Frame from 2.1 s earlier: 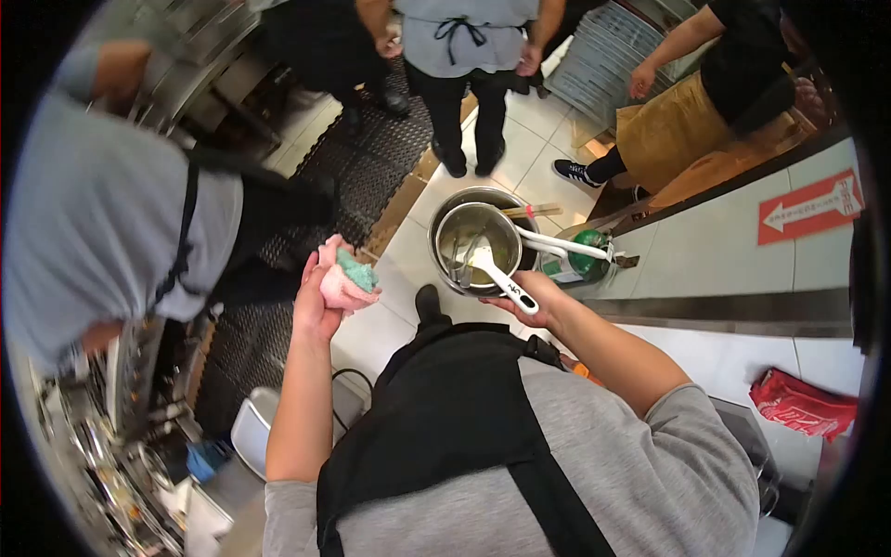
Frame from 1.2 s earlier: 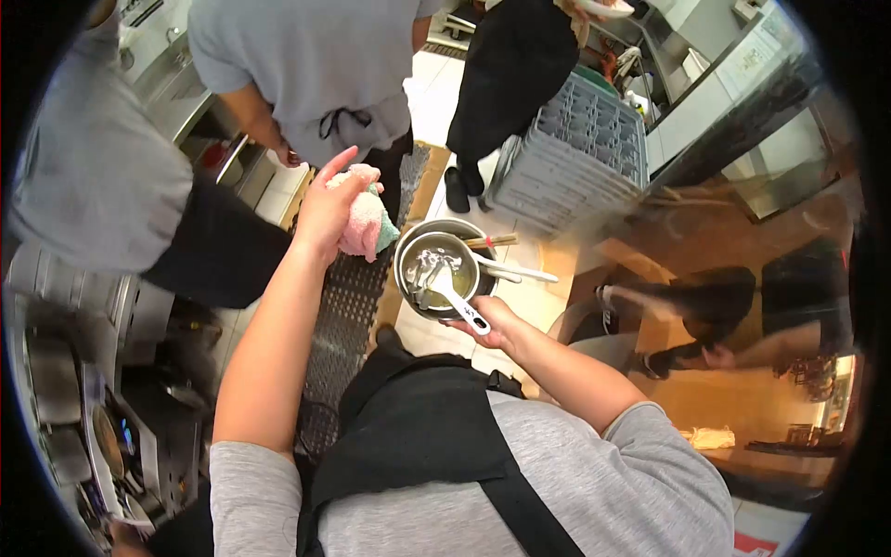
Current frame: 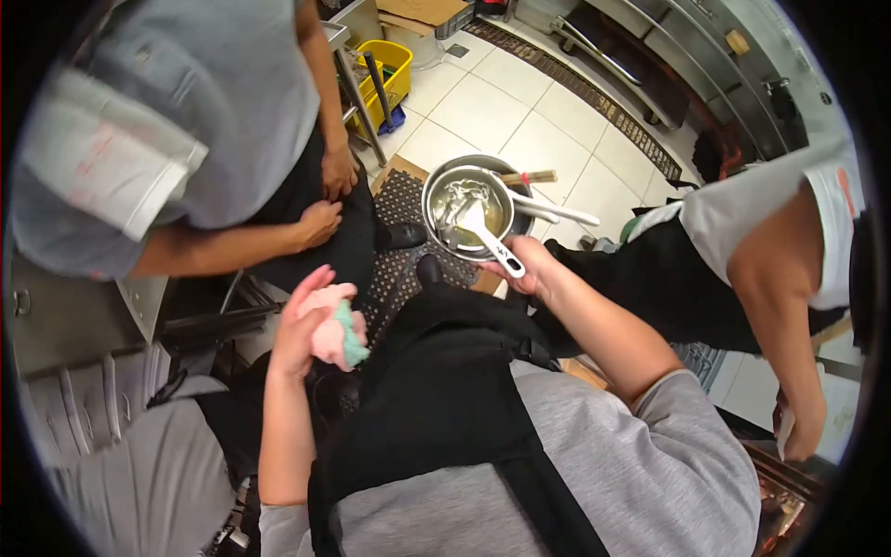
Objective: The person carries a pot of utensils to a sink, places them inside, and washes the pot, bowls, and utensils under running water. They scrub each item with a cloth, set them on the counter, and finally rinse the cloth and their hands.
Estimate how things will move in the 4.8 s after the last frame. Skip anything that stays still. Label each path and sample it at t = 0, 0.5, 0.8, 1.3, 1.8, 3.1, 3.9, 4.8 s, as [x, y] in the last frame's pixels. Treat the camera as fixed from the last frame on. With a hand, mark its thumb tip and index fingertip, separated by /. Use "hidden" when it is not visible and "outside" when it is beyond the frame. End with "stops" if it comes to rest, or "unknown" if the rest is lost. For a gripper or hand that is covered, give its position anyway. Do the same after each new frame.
pink and green cloths: [338, 329] [332, 76] [247, 112] [154, 163] [159, 179] [180, 98] [141, 167] [147, 207]
large steel pot: [477, 206] [450, 61] [417, 8] outside [221, 121] [227, 137] stops
small deep steel pot: [469, 209] [439, 53] [417, 2] outside [203, 117] [152, 100] [152, 100] [210, 126]
short white rice paddle: [489, 238] [465, 83] [454, 16] outside [224, 116] [165, 103] [165, 103] [209, 102]
long white rice paddle: [557, 210] [525, 62] outside outside [244, 91] [216, 95] stops
white rice paddle: [535, 213] [499, 49] outside outside [227, 93] [212, 108] stops
wooden chopsticks with red bands: [526, 178] [490, 36] outside outside [222, 96] hidden [228, 112] [228, 112]
small metal tongs: [451, 216] [426, 71] [415, 20] outside [215, 132] hidden hidden hidden
left hand: [329, 308]/[326, 268] [311, 42]/[279, 46] [220, 79]/[206, 111] [131, 148]/[132, 150] [130, 153]/[132, 162] [162, 95]/[167, 92] [123, 146]/[128, 143] [205, 125]/[208, 128]
right hand: [499, 240]/[481, 245] [473, 82]/[458, 92] [447, 5]/[439, 17] outside [231, 114]/[226, 124] [163, 90]/[165, 91] [217, 23]/[218, 18] [218, 25]/[221, 22]

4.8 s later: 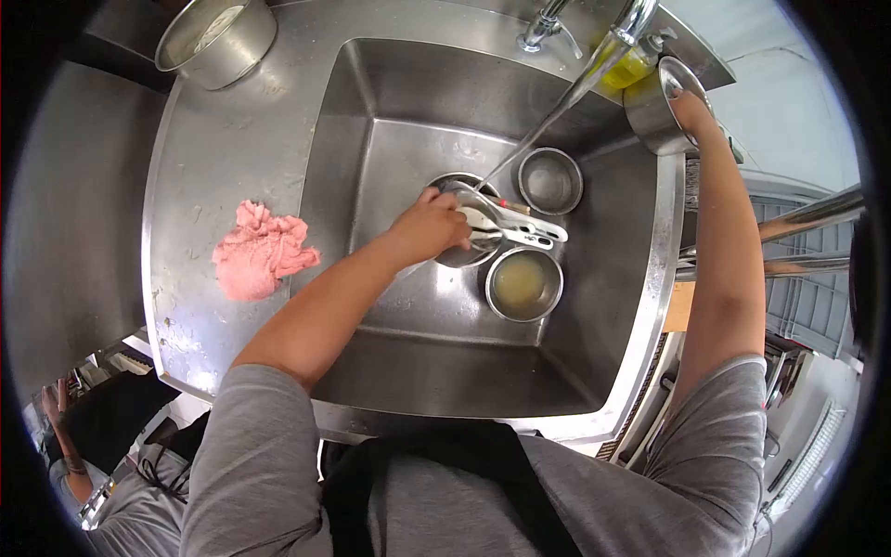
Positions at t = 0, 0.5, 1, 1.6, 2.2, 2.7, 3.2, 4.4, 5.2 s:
small deep steel pot: [464, 220] [489, 245] [511, 304] [498, 300] [502, 325] [444, 342] [402, 296] [403, 308] [403, 308]
short white rice paddle: [508, 231] [484, 245] [440, 271] [440, 271] [440, 271] [440, 271] [440, 271] [532, 304] [517, 278]
blue scrubbing cloth: hidden [663, 152] [539, 265] [531, 329] [505, 344] [463, 327] [423, 311] [534, 256] [503, 279]
left hand: [461, 243]/[457, 241] [475, 211]/[481, 219] [490, 283]/[502, 277] [465, 265]/[475, 270] [487, 313]/[500, 289] [459, 286]/[466, 296] [401, 272]/[407, 271] [479, 319]/[483, 298] [466, 281]/[468, 282]
right hand: [664, 107]/[669, 101] [671, 160]/[676, 136] [531, 253]/[514, 239] [537, 265]/[507, 253] [489, 311]/[497, 292] [448, 343]/[444, 335] [438, 299]/[438, 278] [517, 266]/[532, 248] [489, 267]/[482, 259]

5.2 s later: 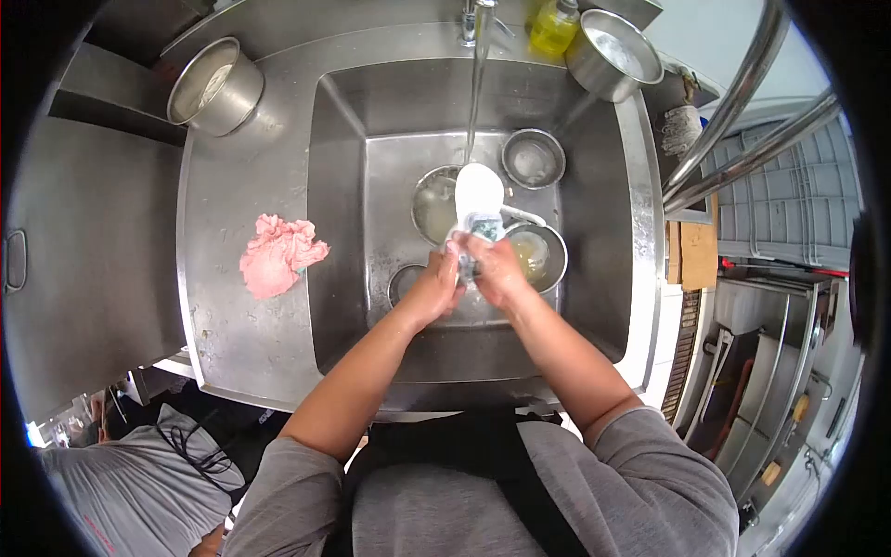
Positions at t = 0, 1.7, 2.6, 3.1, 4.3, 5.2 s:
long white rice paddle: [519, 214] [448, 215] [454, 115] [453, 186] [458, 253] [439, 232]
blue scrubbing cloth: [480, 234] [438, 202] [471, 150] [481, 130] [484, 226] [445, 273]
left hand: [451, 244]/[459, 251] [423, 211]/[437, 238] [429, 105]/[445, 118] [447, 208]/[442, 192] [464, 265]/[459, 242] [424, 216]/[464, 220]
right hand: [465, 225]/[461, 223] [425, 200]/[419, 180] [456, 135]/[448, 142] [449, 131]/[458, 128] [486, 222]/[495, 205] [448, 264]/[451, 241]

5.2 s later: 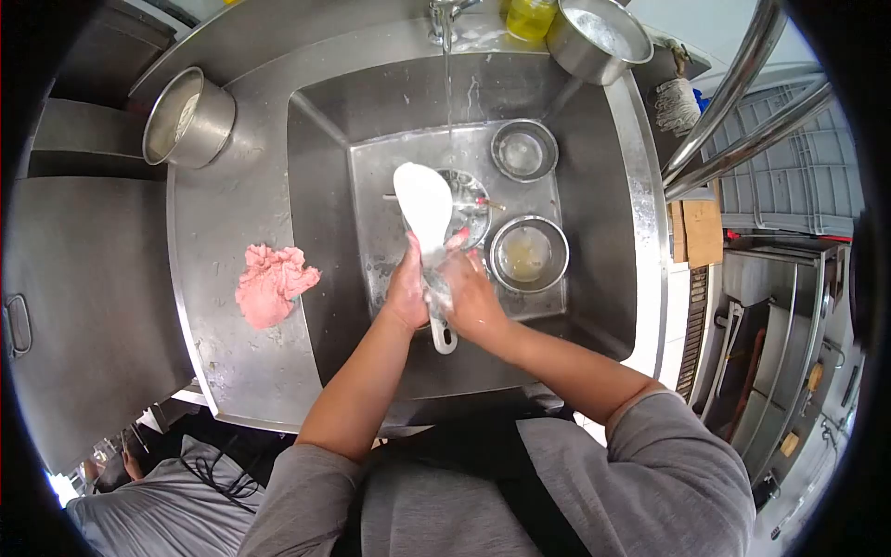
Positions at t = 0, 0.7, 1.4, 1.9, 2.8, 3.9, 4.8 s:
long white rice paddle: [430, 244] [423, 227] [467, 265] [445, 251] [363, 329] stops
white rice paddle: [394, 198] [394, 198] [394, 198] [394, 198] [441, 207] [471, 221] [416, 207]
blue scrubbing cloth: [440, 288] [456, 293] [463, 213] [456, 245] [443, 88] [476, 223] [447, 275]
left hand: [413, 230]/[455, 229] [412, 216]/[442, 222] [477, 285]/[473, 277] [447, 276]/[447, 281] [407, 221]/[422, 201] [447, 245]/[453, 279] [408, 182]/[427, 201]
right hand: [442, 279]/[443, 255] [452, 277]/[464, 260] [458, 231]/[452, 212] [462, 202]/[446, 222] [437, 77]/[446, 81] [488, 184]/[464, 193] [432, 298]/[439, 284]

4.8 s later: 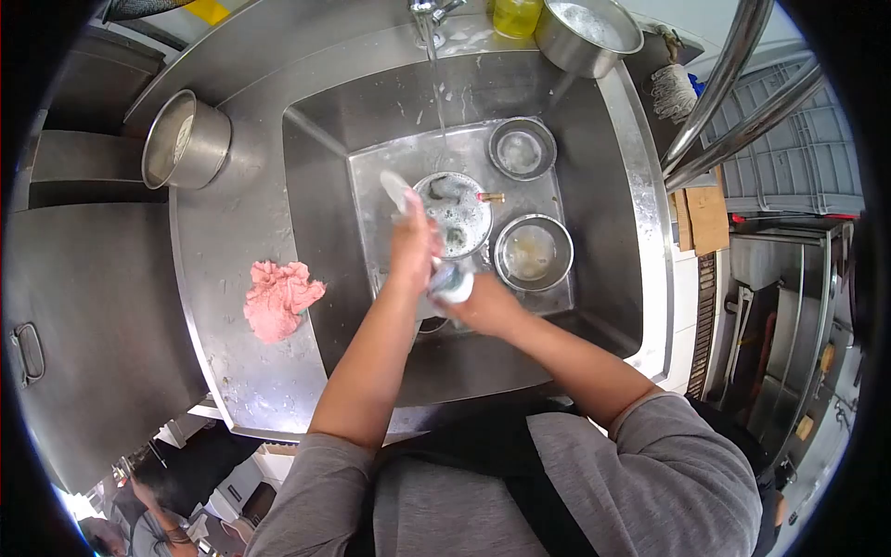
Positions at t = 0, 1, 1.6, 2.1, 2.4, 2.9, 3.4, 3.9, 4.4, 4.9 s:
white rice paddle: [412, 219] [413, 301] [376, 339] stops
wooden chopsticks with red bands: [483, 196] [483, 196] [462, 207] [439, 220] [450, 238] hidden hidden hidden hidden hidden
blue scrubbing cloth: [450, 281] [440, 133] outside [542, 159] [475, 167] [580, 7] [608, 6] [485, 200] [475, 232] [506, 226]
small metal tongs: hidden hidden hidden hidden hidden hidden hidden [466, 195] [428, 224] [464, 250]
left hand: [405, 192]/[426, 208] [410, 313]/[402, 308] [483, 201]/[484, 203] [446, 248]/[451, 248] [455, 282]/[447, 275] [435, 264]/[429, 260] [467, 219]/[461, 210] [468, 214]/[459, 199] [424, 213]/[421, 189] [451, 270]/[451, 274]
right hand: [436, 304]/[442, 290] [419, 137]/[421, 140] outside [541, 146]/[546, 133] [455, 158]/[457, 150] outside outside [465, 194]/[476, 190] [447, 240]/[463, 230] [502, 207]/[519, 202]

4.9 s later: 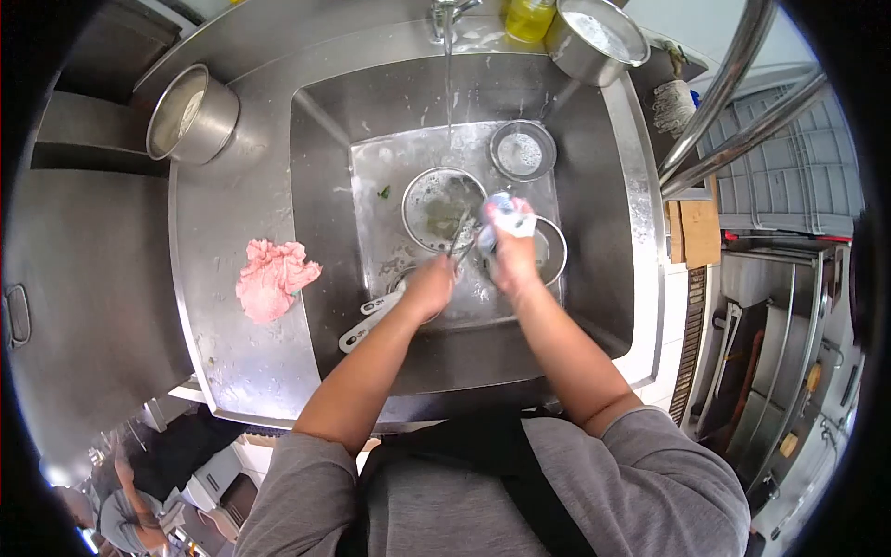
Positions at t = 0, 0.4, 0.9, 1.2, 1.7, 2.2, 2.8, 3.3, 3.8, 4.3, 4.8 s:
blue scrubbing cloth: [504, 220] [482, 229] [563, 80] [585, 11] [621, 16] [513, 230] [489, 237] [506, 258] [527, 148] [501, 155] [458, 261]
small metal tongs: [461, 242] [457, 266] [394, 302] hidden hidden hidden hidden hidden hidden hidden hidden
small shallow steel bowl: hidden hidden hidden hidden hidden hidden [456, 190] [471, 127] [479, 130] [481, 130] [449, 258]
left hand: [447, 261]/[447, 265] [458, 288]/[463, 294] [396, 321]/[385, 308] [447, 214]/[441, 206] [465, 226]/[459, 218] [443, 197]/[443, 195] [438, 197]/[452, 169] [465, 118]/[464, 120] [436, 109]/[470, 121] [461, 130]/[467, 101] [443, 226]/[447, 220]
right hand: [501, 202]/[518, 198] [465, 212]/[472, 210] [559, 54]/[563, 59] outside [603, 13]/[614, 7] [529, 205]/[521, 207] [493, 226]/[488, 227] [518, 245]/[508, 242] [502, 136]/[517, 130] [486, 157]/[492, 137] [460, 263]/[451, 251]

